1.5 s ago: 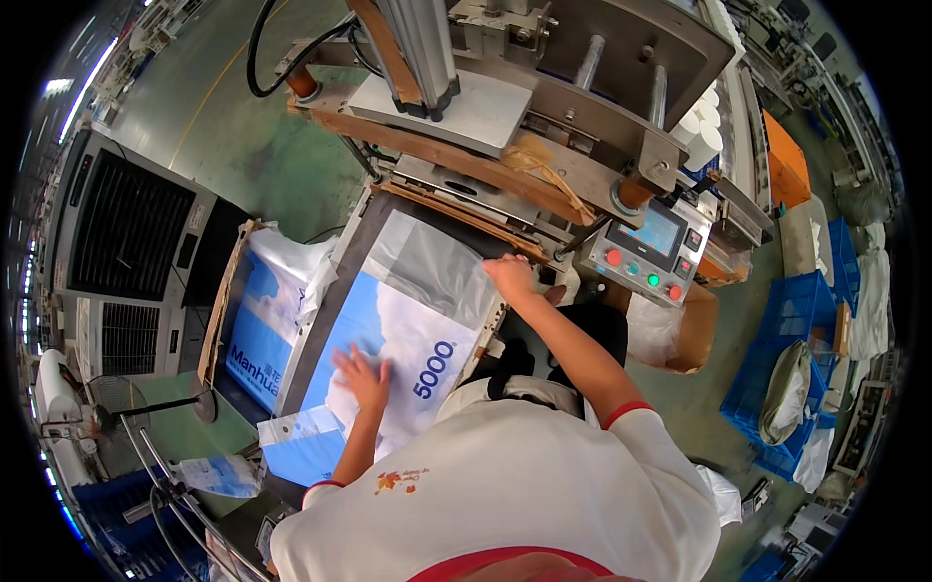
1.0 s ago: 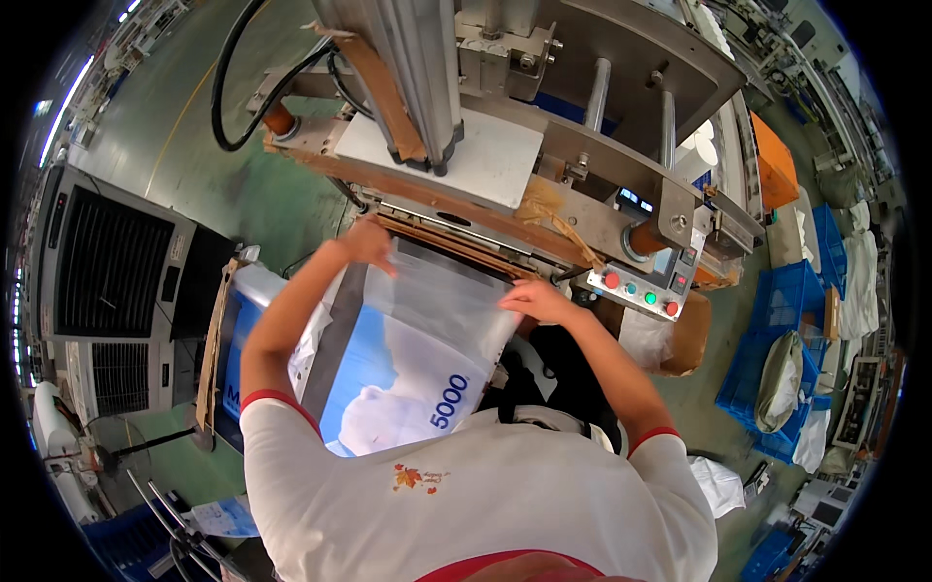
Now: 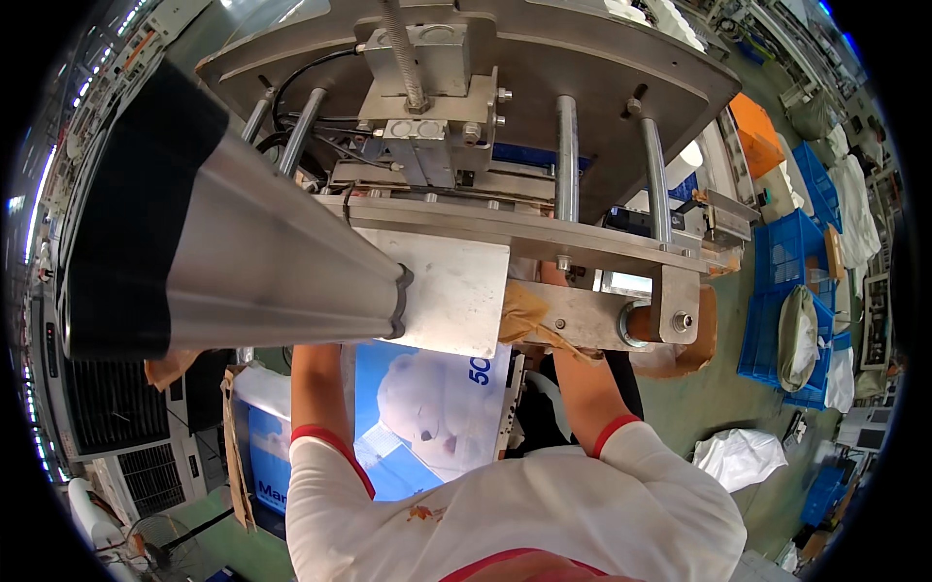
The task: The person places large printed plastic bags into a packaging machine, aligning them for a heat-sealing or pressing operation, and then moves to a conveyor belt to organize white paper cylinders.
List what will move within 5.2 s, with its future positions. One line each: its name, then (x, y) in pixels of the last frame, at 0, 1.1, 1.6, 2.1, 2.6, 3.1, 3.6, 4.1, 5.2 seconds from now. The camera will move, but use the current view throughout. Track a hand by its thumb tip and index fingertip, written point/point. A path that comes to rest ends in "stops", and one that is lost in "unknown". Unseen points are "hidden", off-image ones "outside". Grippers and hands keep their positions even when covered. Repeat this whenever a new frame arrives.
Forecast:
blue and white printed plastic bag: (430, 396) (427, 376) (422, 386) (420, 387) (418, 387) (419, 386) (419, 386) (419, 385) hidden
left hand: (338, 267)/(329, 268) (379, 280)/(357, 265) (455, 353)/(430, 330) unknown
right hand: (539, 271)/(539, 270) (522, 294)/(525, 280) (610, 368)/(624, 352) (618, 378)/(632, 365) (618, 381)/(632, 369) unknown

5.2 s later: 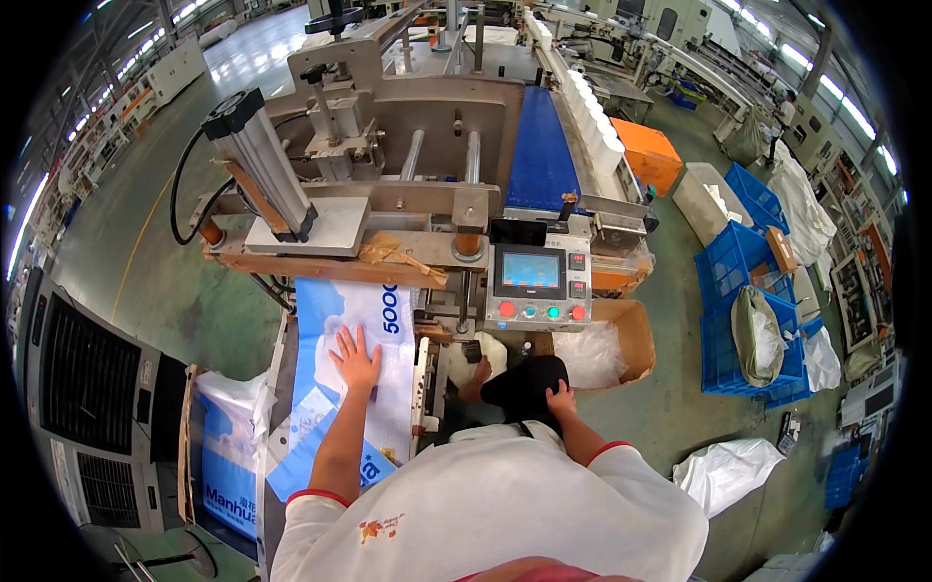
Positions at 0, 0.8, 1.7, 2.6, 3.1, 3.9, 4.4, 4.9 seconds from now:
blue and white printed plastic bag: hidden hidden (323, 382) (311, 376) (304, 372) (293, 373) (284, 420) (301, 448)

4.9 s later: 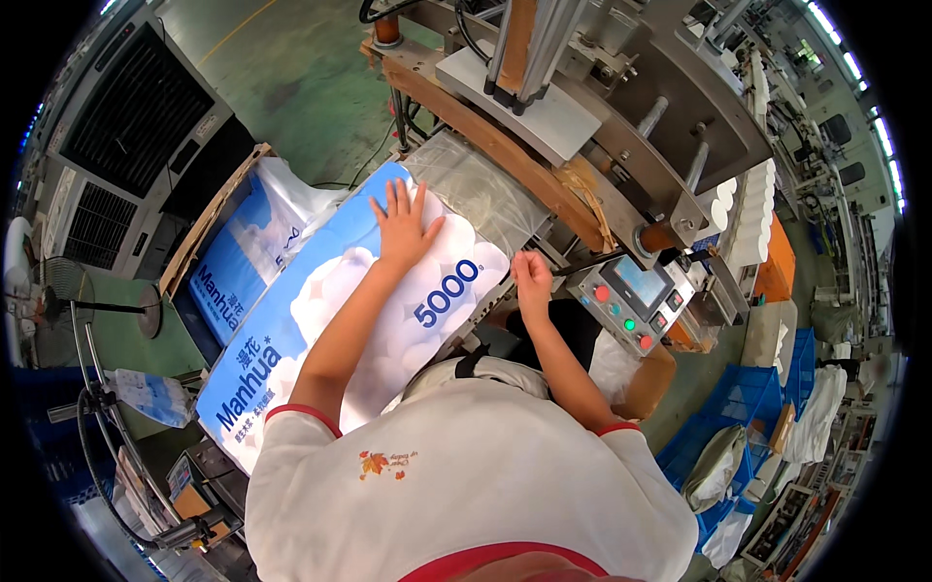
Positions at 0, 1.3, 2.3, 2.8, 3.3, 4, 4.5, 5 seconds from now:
blue and white printed plastic bag: (357, 313) (395, 285) (403, 342) stops
white paper roll: hidden hidden hidden (798, 214) (798, 214) (765, 219) (761, 228) (761, 228)
pair of white paper rolls: hidden hidden hidden hidden hidden hidden (819, 141) (780, 117)
left hand: (444, 225)/(425, 188) (456, 243)/(431, 207) (607, 395)/(612, 389) (664, 417)/(661, 414) (668, 398)/(663, 395) (737, 365)/(734, 367) (738, 337)/(735, 338) (747, 291)/(744, 295)
right hand: (512, 258)/(509, 263) (486, 267)/(492, 284) (642, 451)/(634, 449) (737, 411)/(744, 405) (779, 242)/(777, 234) (757, 227)/(752, 210) (777, 206)/(780, 187) (765, 122)/(763, 102)

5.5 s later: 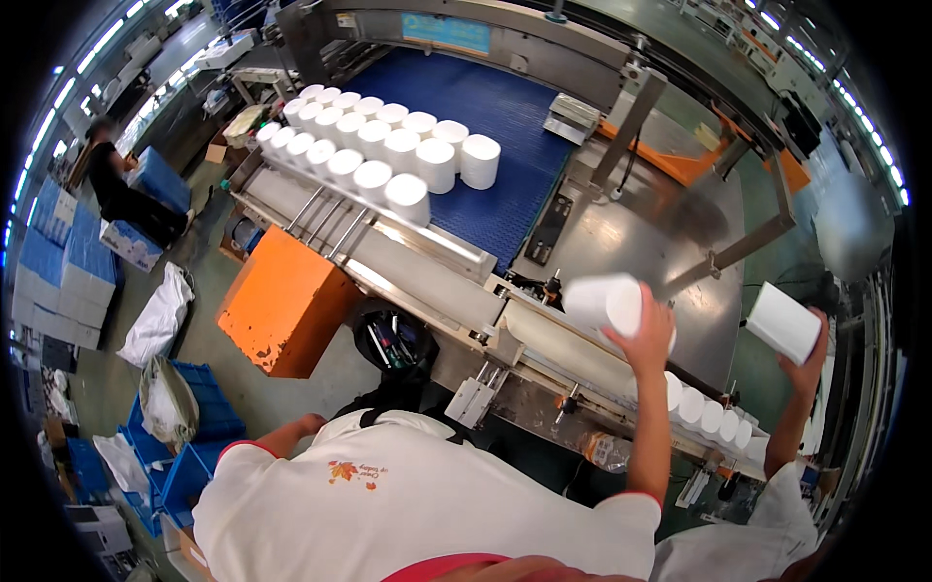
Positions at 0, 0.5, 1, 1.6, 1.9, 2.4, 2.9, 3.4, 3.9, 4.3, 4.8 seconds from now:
pair of white paper rolls: (609, 307) (470, 177) (441, 189) (439, 178) (440, 178) (440, 178) (440, 178) hidden hidden hidden hidden
left hand: (329, 425)/(328, 426) (340, 424)/(340, 426) (325, 406)/(327, 410) (320, 410)/(324, 415) (314, 443)/(317, 448) (283, 442)/(285, 446) (222, 380)/(227, 381) (189, 359)/(191, 364) (171, 291)/(172, 297) (189, 190)/(189, 196) (231, 150)/(231, 152)
right hand: (602, 328)/(640, 286) (469, 179)/(496, 148) (442, 184)/(474, 152) (429, 188)/(457, 173) (435, 179)/(462, 170) (205, 341)/(201, 316) (295, 327)/(301, 325) (240, 273)/(244, 276) (227, 224)/(231, 228) (265, 160)/(271, 158) (318, 67)/(332, 66)

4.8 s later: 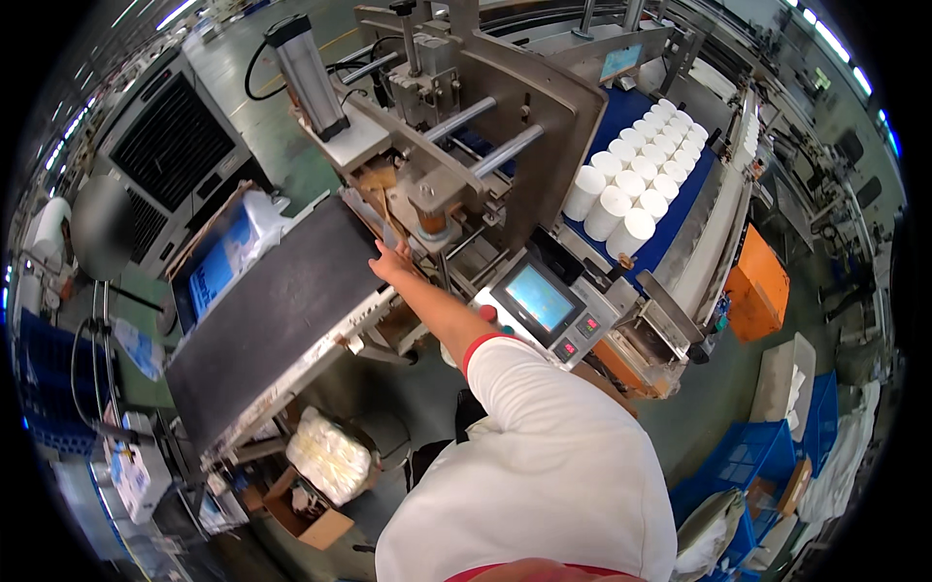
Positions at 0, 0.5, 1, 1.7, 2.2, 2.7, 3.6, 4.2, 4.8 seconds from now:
blue and white printed plastic bag: (226, 255) (226, 255) (226, 255) (226, 255) (259, 225) (329, 301) (283, 304) (307, 273) (321, 265)
clear plastic offcut strip: (390, 233) (440, 309) (567, 416) hidden hidden hidden hidden hidden hidden
left hand: (401, 489)/(404, 490) (344, 373)/(349, 374) (352, 310)/(359, 307) (279, 217)/(258, 206) (276, 238)/(282, 240) (366, 307)/(375, 288) (290, 291)/(290, 268) (333, 193)/(324, 187) (351, 173)/(350, 164)
right hand: (373, 262)/(383, 239) (462, 340)/(461, 335) (583, 422)/(589, 425) (434, 428)/(435, 436) (416, 374)/(421, 372) (438, 364)/(445, 362) (375, 279)/(377, 276) (413, 283)/(413, 288) (466, 248)/(472, 247)

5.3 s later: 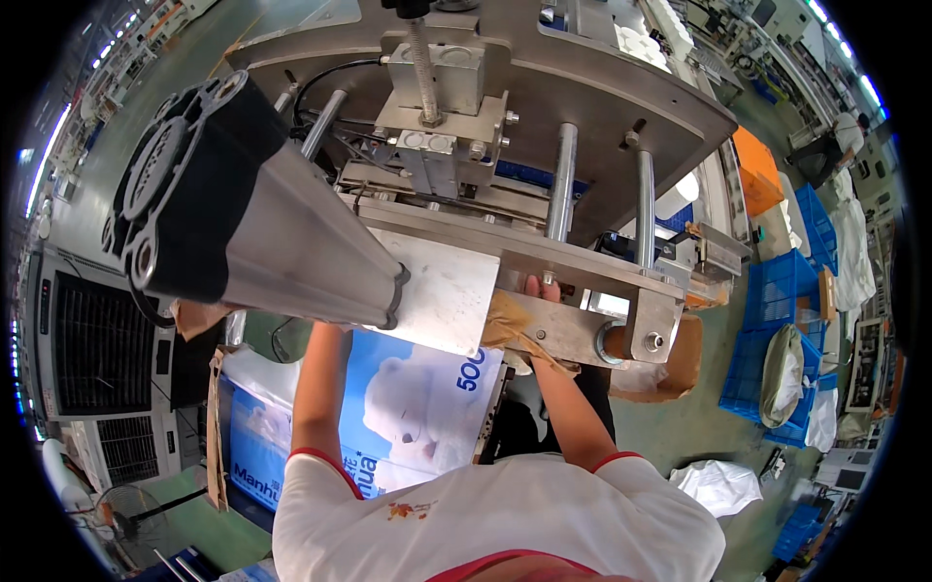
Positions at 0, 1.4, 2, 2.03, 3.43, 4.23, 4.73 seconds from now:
blue and white printed plastic bag: (412, 407) (413, 399) (411, 398) (409, 398) (419, 345) (418, 359) (413, 383)
left hand: (352, 268)/(341, 258) (361, 250)/(351, 244) (445, 359)/(425, 334) (445, 358)/(425, 333) (428, 337)/(411, 313) (437, 338)/(421, 313) (439, 351)/(422, 326)
right hand: (530, 290)/(537, 277) (508, 264)/(518, 243) (523, 406)/(522, 396) (528, 406)/(527, 398) (574, 383)/(584, 369) (577, 386)/(588, 370) (576, 394)/(588, 374)

